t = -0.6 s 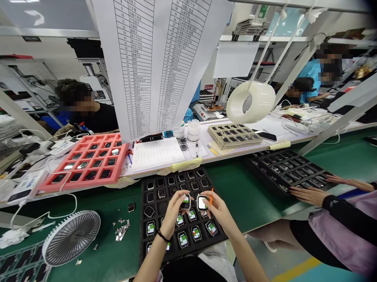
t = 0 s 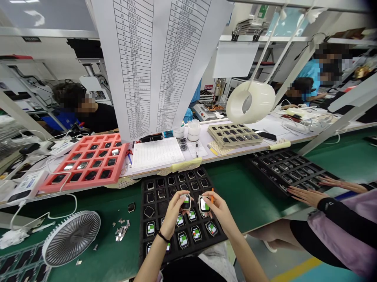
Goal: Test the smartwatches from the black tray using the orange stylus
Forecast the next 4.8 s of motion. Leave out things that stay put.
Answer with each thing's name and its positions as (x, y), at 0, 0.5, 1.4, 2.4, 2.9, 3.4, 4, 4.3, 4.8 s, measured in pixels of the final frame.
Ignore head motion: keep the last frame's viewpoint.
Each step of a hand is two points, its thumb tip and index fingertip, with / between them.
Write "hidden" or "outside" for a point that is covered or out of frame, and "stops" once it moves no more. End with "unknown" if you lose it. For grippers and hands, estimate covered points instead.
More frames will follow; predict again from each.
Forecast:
orange stylus: (212, 197) (210, 198) (208, 200) (207, 197) (206, 204) (203, 201) (227, 207) (230, 210) (228, 211)
silver smartwatch: (186, 203) (186, 203) (186, 202) (192, 206) (193, 207) (193, 210) (191, 205) stops
silver smartwatch: (204, 204) (201, 201) (204, 202) (199, 202) (199, 205) (199, 206) (196, 203) stops
left hand: (187, 195)/(190, 194) (187, 195)/(190, 194) (189, 196)/(190, 194) (192, 211)/(198, 197) (196, 211)/(198, 197) (195, 214)/(199, 199) (196, 210)/(193, 195) stops
right hand: (204, 197)/(202, 198) (199, 207)/(200, 195) (205, 196)/(203, 195) (198, 200)/(195, 195) (200, 204)/(193, 196) (197, 209)/(193, 197) (234, 205)/(216, 210) (237, 208)/(218, 215) (224, 205)/(212, 214)

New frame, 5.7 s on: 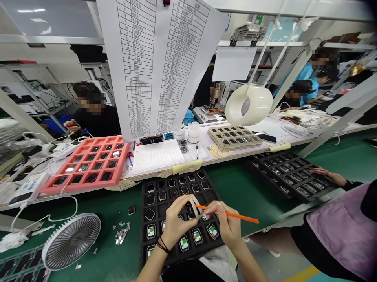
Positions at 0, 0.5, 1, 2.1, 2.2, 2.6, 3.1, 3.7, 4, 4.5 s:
orange stylus: (228, 214) (227, 213) (213, 203) (180, 201) (180, 201) (170, 220) (167, 224) (177, 205) (188, 196) (195, 197)
silver smartwatch: (192, 208) (191, 206) (188, 203) (163, 211) (163, 210) (163, 212) (163, 212) hidden hidden hidden
silver smartwatch: (197, 206) (196, 204) (197, 201) (177, 206) (177, 206) (176, 207) (176, 207) hidden hidden hidden
silver smartwatch: (151, 231) (151, 231) (151, 231) hidden hidden hidden (153, 233) (153, 209) (167, 199) (171, 201)
silver smartwatch: (164, 226) (164, 226) (164, 226) (164, 226) (164, 226) (164, 226) (161, 227) (162, 206) (173, 199) (179, 198)
left hand: (194, 213)/(195, 198) (195, 212)/(193, 197) (196, 207)/(190, 193) (166, 212)/(167, 208) (166, 210)/(167, 208) (151, 227)/(151, 225) (154, 236)/(154, 226) (156, 213)/(153, 199) (167, 200)/(168, 188) (172, 200)/(174, 190)
right hand: (217, 205)/(206, 216) (217, 205)/(205, 211) (201, 199)/(209, 206) (175, 203)/(179, 205) (175, 203)/(177, 206) (168, 220)/(164, 217) (163, 224)/(160, 221) (165, 207)/(166, 202) (177, 200)/(176, 193) (184, 198)/(182, 192)

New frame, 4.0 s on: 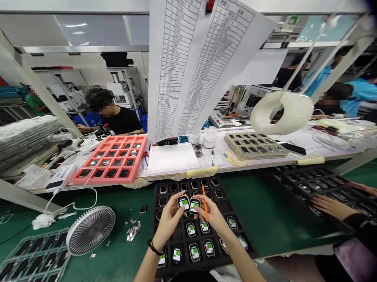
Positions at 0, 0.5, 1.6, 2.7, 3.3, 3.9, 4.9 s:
orange stylus: (205, 203) (213, 205) (217, 205) stops
silver smartwatch: (184, 204) (189, 206) (189, 210) (191, 204) (190, 208) (189, 210) (189, 205)
silver smartwatch: (194, 205) (202, 205) (209, 206) (208, 203) (207, 206) (207, 207) (203, 209)
left hand: (184, 205)/(184, 192) (190, 205)/(191, 195) (192, 222)/(190, 196) (192, 208)/(191, 193) (187, 203)/(191, 197) (186, 204)/(191, 199) (188, 206)/(188, 192)
right hand: (194, 206)/(192, 199) (202, 205)/(199, 198) (207, 215)/(205, 198) (207, 207)/(204, 195) (208, 206)/(203, 197) (207, 205)/(202, 198) (205, 207)/(202, 198)

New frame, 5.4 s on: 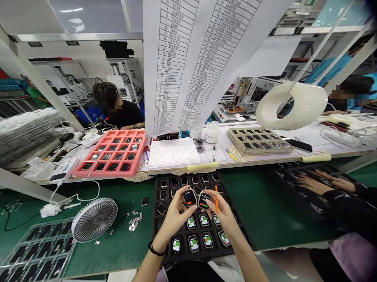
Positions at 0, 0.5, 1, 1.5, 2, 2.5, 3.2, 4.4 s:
left hand: (195, 204)/(190, 187) (194, 202)/(192, 188) (194, 202)/(193, 187) (193, 202)/(193, 189) stops

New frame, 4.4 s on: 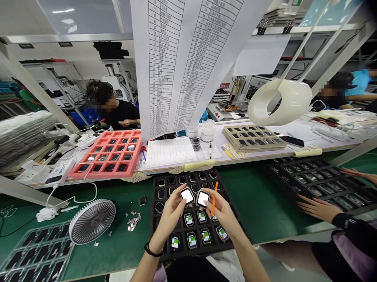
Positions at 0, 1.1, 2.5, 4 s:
orange stylus: (214, 199) (215, 199) (212, 198) (214, 210)
silver smartwatch: (187, 196) (186, 204) (187, 202) (188, 200)
left hand: (186, 197)/(186, 184) (188, 196)/(190, 197) (190, 200)/(191, 192) (195, 206)/(191, 189)
right hand: (205, 200)/(201, 191) (206, 196)/(201, 197) (199, 208)/(199, 195) (211, 193)/(204, 189)

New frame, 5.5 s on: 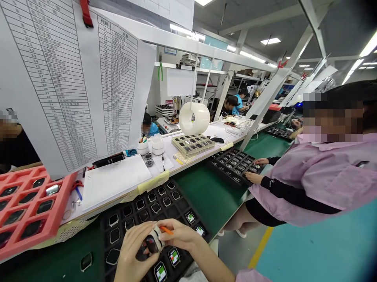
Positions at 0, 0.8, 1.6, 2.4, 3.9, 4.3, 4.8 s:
orange stylus: (167, 230) (166, 222) (186, 228) (187, 232) (182, 223) (169, 237) (170, 232)
silver smartwatch: (151, 244) (152, 241) (150, 243) (153, 243) (161, 223) stops
silver smartwatch: (158, 236) (156, 236) (154, 238) (157, 237) (173, 215) stops
left hand: (152, 242)/(156, 228) (152, 244)/(154, 226) (150, 250)/(150, 228) (154, 249)/(155, 227) (163, 225)/(164, 219) (155, 256)/(155, 245) (157, 263)/(157, 246)
right hand: (159, 241)/(151, 232) (157, 234)/(153, 220) (183, 219)/(169, 237) (183, 223)/(168, 241) (177, 220)/(173, 225) (168, 237)/(164, 235) (164, 229)/(162, 235)

